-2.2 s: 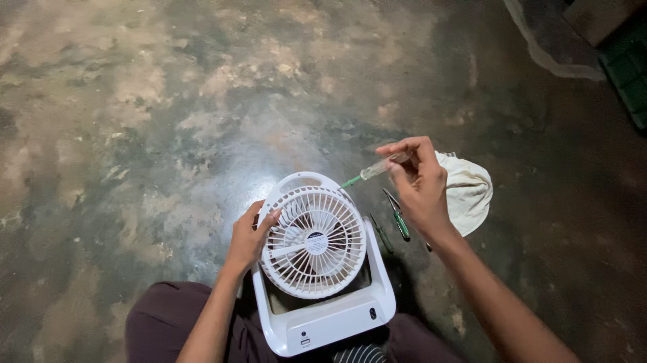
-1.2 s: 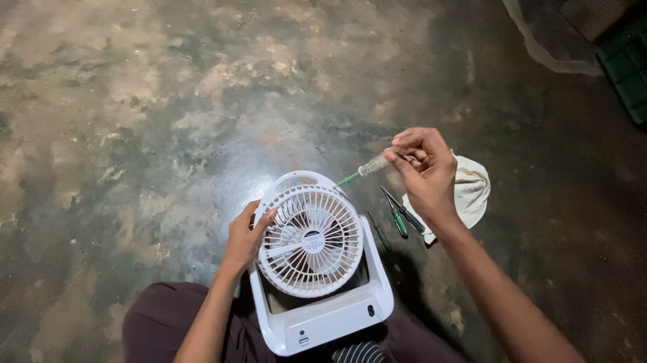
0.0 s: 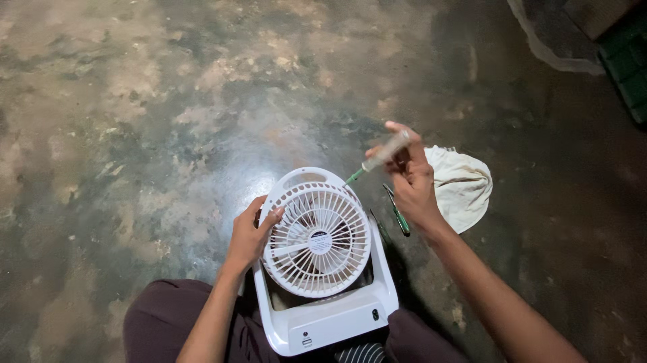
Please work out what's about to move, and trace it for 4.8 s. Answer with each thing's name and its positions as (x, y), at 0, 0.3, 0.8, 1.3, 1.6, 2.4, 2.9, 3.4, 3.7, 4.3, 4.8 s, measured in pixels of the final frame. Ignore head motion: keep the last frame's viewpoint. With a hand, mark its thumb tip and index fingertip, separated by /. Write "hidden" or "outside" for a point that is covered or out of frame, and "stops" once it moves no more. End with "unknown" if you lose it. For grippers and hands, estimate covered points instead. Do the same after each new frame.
white portable fan: (321, 260) (322, 260) (321, 260) (315, 259) (309, 252) (307, 248) (306, 249) (307, 249) (308, 250) (302, 254) (303, 255)
clear-handled screwdriver with green shaft: (375, 160) (380, 226) (436, 241) (436, 241) (444, 243) (448, 206) (405, 203) (431, 186) (451, 176) (464, 179) (477, 191)
left hand: (280, 211)/(277, 199) (281, 210)/(278, 199) (282, 212)/(277, 200) (274, 215)/(270, 201) (264, 209)/(262, 200) (262, 207)/(258, 200) (260, 206)/(258, 202) (261, 208)/(258, 200) (263, 212)/(258, 200) (249, 218)/(252, 197) (248, 221)/(252, 197)
right hand: (396, 172)/(386, 134) (374, 175)/(364, 171) (390, 181)/(388, 177) (428, 204)/(424, 201) (433, 236)/(427, 230) (435, 194)/(434, 198) (405, 210)/(395, 196) (405, 184)/(409, 175) (414, 169)/(419, 154) (425, 163)/(424, 160) (432, 170)/(434, 164)

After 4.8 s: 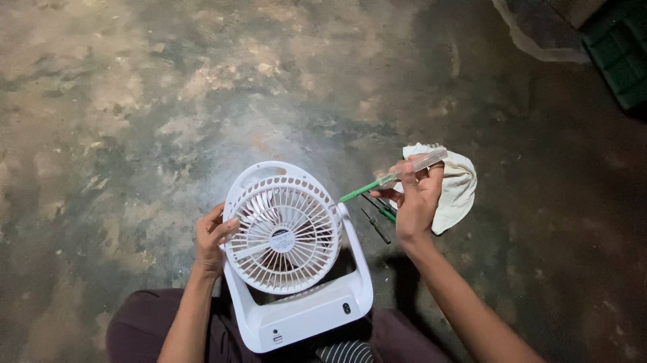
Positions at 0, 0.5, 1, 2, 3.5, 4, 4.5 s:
white portable fan: (290, 256) (291, 258) (292, 259) (293, 257) (291, 251) (281, 244) (282, 241)
clear-handled screwdriver with green shaft: (390, 177) hidden (356, 214) (353, 219) (353, 208) (342, 192) (343, 193)
left hand: (232, 224)/(237, 200) (234, 226)/(238, 200) (235, 227)/(239, 201) (236, 226)/(238, 201) (232, 218)/(235, 199) (214, 218)/(222, 198) (215, 219)/(223, 198)
right hand: (410, 165)/(414, 158) (390, 186)/(399, 170) (363, 207)/(378, 192) (349, 216)/(358, 199) (335, 203)/(332, 206) (326, 198)/(326, 194) (331, 195)/(329, 192)

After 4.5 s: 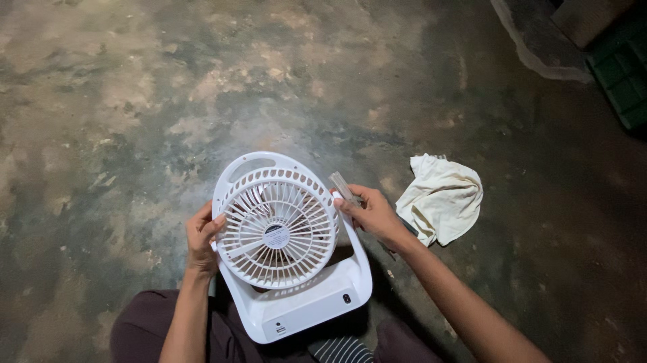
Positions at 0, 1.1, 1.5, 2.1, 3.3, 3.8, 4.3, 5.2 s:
white portable fan: (285, 247) (285, 245) (288, 243) (287, 241) (270, 240) (267, 244) (252, 258) (252, 258)
clear-handled screwdriver with green shaft: (353, 202) (351, 185) (386, 164) (383, 178) (347, 198) (339, 197) (314, 230) (323, 227)
left hand: (220, 222)/(228, 202) (220, 217)/(229, 198) (224, 215)/(231, 196) (229, 217)/(226, 195) (211, 214)/(219, 220) (199, 215)/(191, 220) (276, 194)/(296, 194) (293, 188)/(307, 200)
right hand: (336, 203)/(333, 199) (347, 196)/(343, 184) (408, 150)/(396, 149) (415, 161)/(396, 163) (375, 196)/(386, 191) (367, 202)/(372, 207) (342, 236)/(336, 242) (323, 241)/(336, 245)

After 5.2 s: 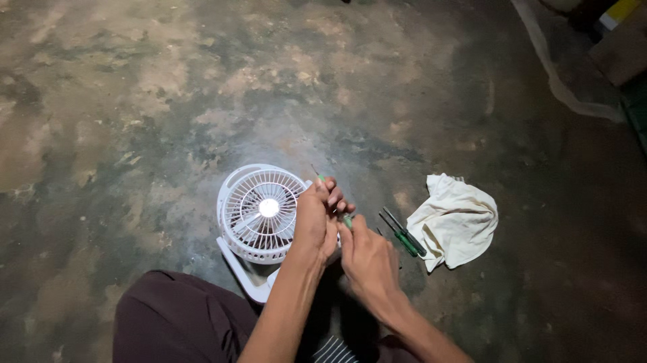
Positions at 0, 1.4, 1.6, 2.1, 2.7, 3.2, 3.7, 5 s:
white portable fan: (276, 230) (276, 230) (276, 230) (276, 230) (276, 230) (276, 230) (276, 230) (300, 238)
clear-handled screwdriver with green shaft: (344, 214) (374, 227) (367, 222) (338, 215) (330, 214) (331, 207) (294, 209) (357, 192)
left hand: (320, 174)/(331, 187) (354, 192)/(379, 197) (351, 192)/(368, 206) (323, 175)/(333, 191) (311, 173)/(322, 184) (304, 165)/(322, 174) (234, 201)/(236, 199) (217, 215)/(234, 207)
right hand: (343, 227)/(354, 233) (390, 233)/(377, 262) (385, 229)/(387, 261) (354, 220)/(354, 247) (334, 223)/(335, 233) (331, 212)/(337, 226) (296, 215)/(285, 232) (346, 213)/(354, 200)

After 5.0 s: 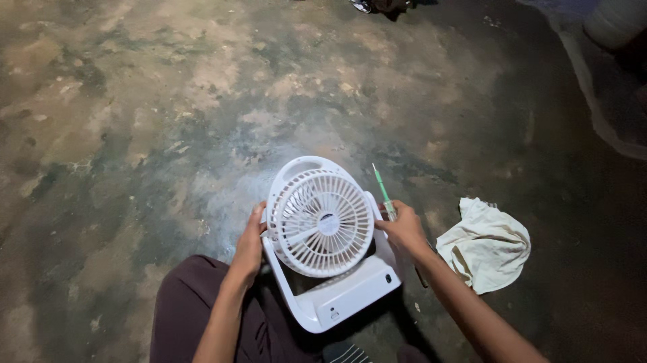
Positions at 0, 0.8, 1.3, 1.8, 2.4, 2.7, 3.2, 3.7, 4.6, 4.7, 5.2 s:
white portable fan: (328, 241) (347, 240) (346, 239) (342, 238) (339, 237) (340, 236) (338, 236) (341, 238) (342, 239) (341, 238) (350, 246)
clear-handled screwdriver with green shaft: (388, 204) (414, 215) (413, 225) (441, 206) (434, 200) (429, 201) (421, 198) (423, 195) (424, 192) (426, 187) (471, 182)
left hand: (254, 208)/(269, 203) (292, 185)/(301, 180) (327, 205)/(310, 181) (314, 201)/(302, 182) (310, 198)/(303, 188) (311, 197)/(302, 182) (309, 198)/(298, 182) (313, 200)/(301, 181) (315, 202)/(301, 184) (313, 202)/(281, 167) (321, 215)/(303, 175)
right hand: (374, 223)/(383, 211) (395, 236)/(402, 219) (399, 240)/(403, 226) (456, 223)/(459, 214) (442, 211)/(444, 200) (440, 213)/(442, 203) (442, 211)/(442, 194) (433, 212)/(446, 196) (443, 203)/(451, 183) (444, 200)/(468, 182) (504, 167)/(514, 138)

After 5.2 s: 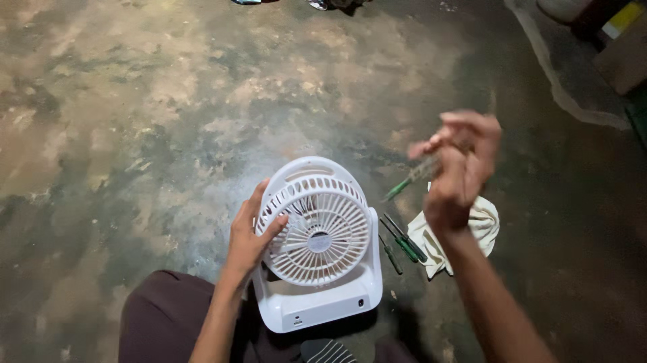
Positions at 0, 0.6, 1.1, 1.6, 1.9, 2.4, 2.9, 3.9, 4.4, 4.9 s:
white portable fan: (317, 247) (319, 268) (313, 302) (313, 301) (313, 301) (313, 286) (317, 258) (324, 233) (326, 230) (320, 225)
clear-handled screwdriver with green shaft: (418, 172) (371, 199) (361, 262) (376, 274) (377, 274) (377, 249) (398, 209) (411, 219) (402, 233) (406, 250)
left hand: (286, 219)/(265, 181) (293, 250)/(290, 199) (307, 281)/(306, 262) (292, 286)/(301, 269) (292, 285)/(301, 268) (290, 268)/(281, 231) (273, 247)/(275, 203) (275, 213)/(275, 192) (283, 211)/(271, 188) (272, 202)/(266, 191)
right hand: (447, 155)/(450, 126) (345, 199)/(341, 204) (326, 271)/(329, 273) (325, 274)/(326, 274) (325, 273)/(325, 274) (330, 248)/(329, 251) (343, 183)/(342, 188) (376, 188)/(375, 189) (375, 187)/(373, 193) (367, 215)/(368, 201)

